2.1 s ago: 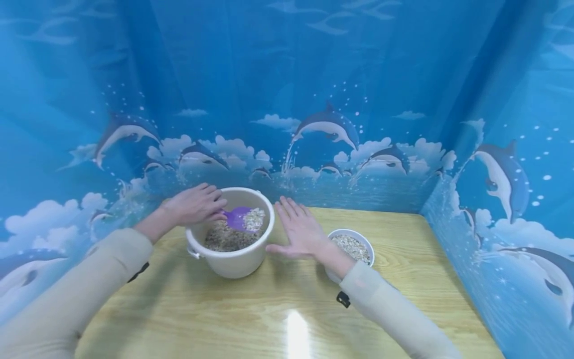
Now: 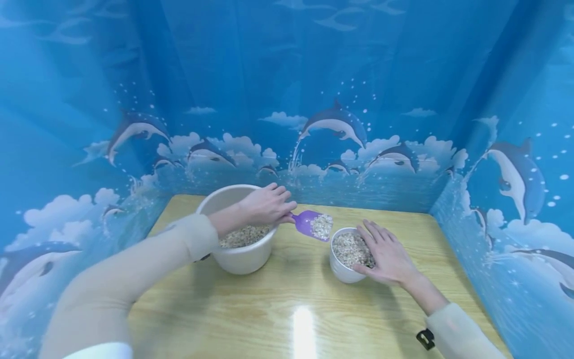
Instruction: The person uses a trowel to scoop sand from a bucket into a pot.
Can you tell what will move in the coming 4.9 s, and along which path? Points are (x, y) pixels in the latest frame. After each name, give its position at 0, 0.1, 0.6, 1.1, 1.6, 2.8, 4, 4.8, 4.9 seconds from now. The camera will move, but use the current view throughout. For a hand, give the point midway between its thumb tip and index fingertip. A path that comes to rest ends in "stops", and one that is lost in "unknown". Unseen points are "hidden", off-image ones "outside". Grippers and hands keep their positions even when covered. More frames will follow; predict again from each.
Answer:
purple plastic trowel: (308, 223) (312, 224) (331, 227) (337, 231) (342, 232) (349, 234) (352, 240) stops
left hand: (291, 216) (295, 217) (315, 219) (323, 223) (328, 224) (340, 225) (343, 230) stops
right hand: (355, 246) (356, 247) (364, 250) stops

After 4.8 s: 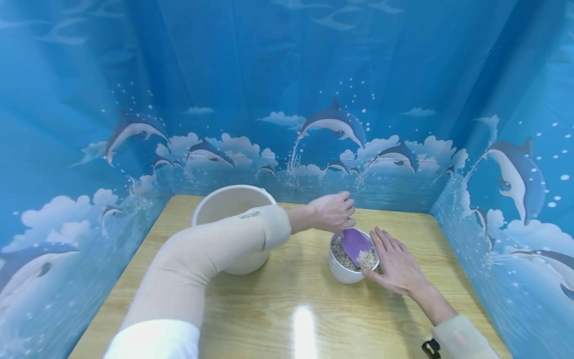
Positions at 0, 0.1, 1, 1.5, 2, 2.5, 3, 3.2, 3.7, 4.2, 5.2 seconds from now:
purple plastic trowel: (353, 242) (352, 242) (333, 233) (323, 230) (313, 223) (297, 217) (282, 210) (274, 209) (258, 211) (248, 213) (243, 220)
left hand: (345, 230) (344, 229) (322, 220) (309, 215) (295, 212) (277, 208) (259, 204) (251, 205) (232, 208) (222, 211) (224, 215)
right hand: (366, 252) (366, 251) (367, 251) (366, 251) (366, 251) (360, 248) (346, 245) (338, 242) (311, 236) (290, 231) (268, 224)

